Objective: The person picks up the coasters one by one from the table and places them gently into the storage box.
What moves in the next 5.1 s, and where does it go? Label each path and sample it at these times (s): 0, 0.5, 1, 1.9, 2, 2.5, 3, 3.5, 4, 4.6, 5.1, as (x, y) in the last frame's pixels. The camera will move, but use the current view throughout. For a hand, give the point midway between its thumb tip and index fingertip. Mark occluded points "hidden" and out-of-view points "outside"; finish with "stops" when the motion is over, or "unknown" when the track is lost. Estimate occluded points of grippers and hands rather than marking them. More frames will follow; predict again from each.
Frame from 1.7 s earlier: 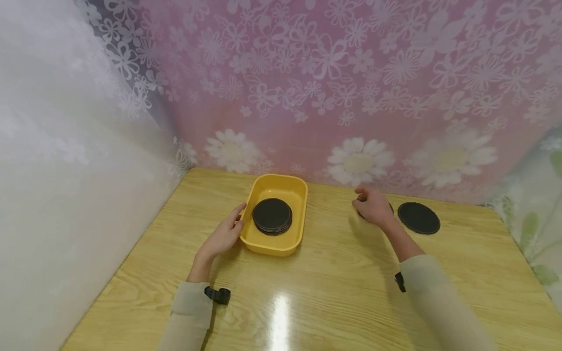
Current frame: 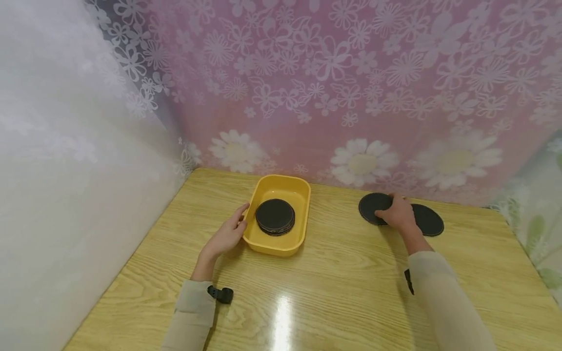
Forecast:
round black coaster: (377, 209) (381, 210) (374, 211) (302, 202) (294, 203) (275, 207) (274, 208) stops
right hand: (389, 202) (401, 201) (396, 205) (322, 195) (314, 195) (293, 199) (295, 202) (293, 208) (292, 212) (292, 210) (312, 197)

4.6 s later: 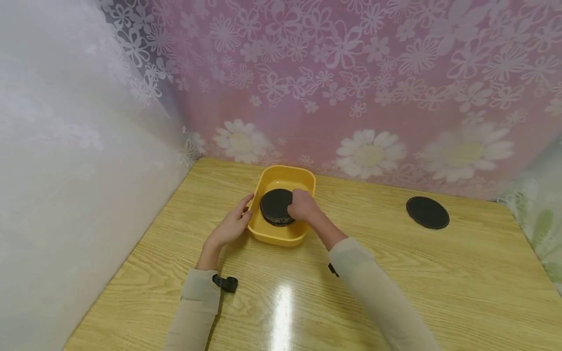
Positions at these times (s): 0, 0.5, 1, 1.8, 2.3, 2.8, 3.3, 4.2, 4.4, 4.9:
round black coaster: (428, 213) (428, 213) (428, 213) (427, 212) (427, 213) (425, 215) (425, 209) (377, 203) (362, 201) (315, 197)
right hand: (297, 202) (318, 189) (383, 191) (447, 212) (445, 217) (445, 218) (446, 209) (400, 202) (384, 200) (336, 193)

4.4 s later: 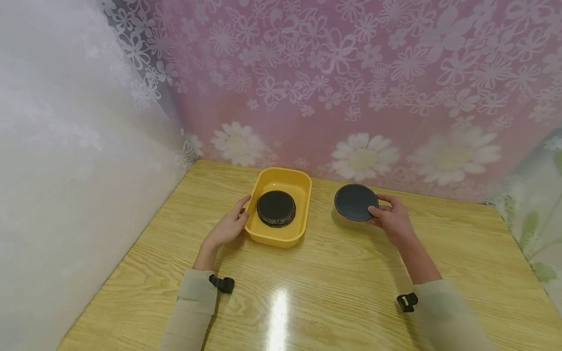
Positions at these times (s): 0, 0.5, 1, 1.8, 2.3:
round black coaster: (357, 202) (311, 198) (280, 200) (276, 201) (275, 202)
right hand: (378, 202) (331, 194) (298, 192) (295, 192) (295, 198)

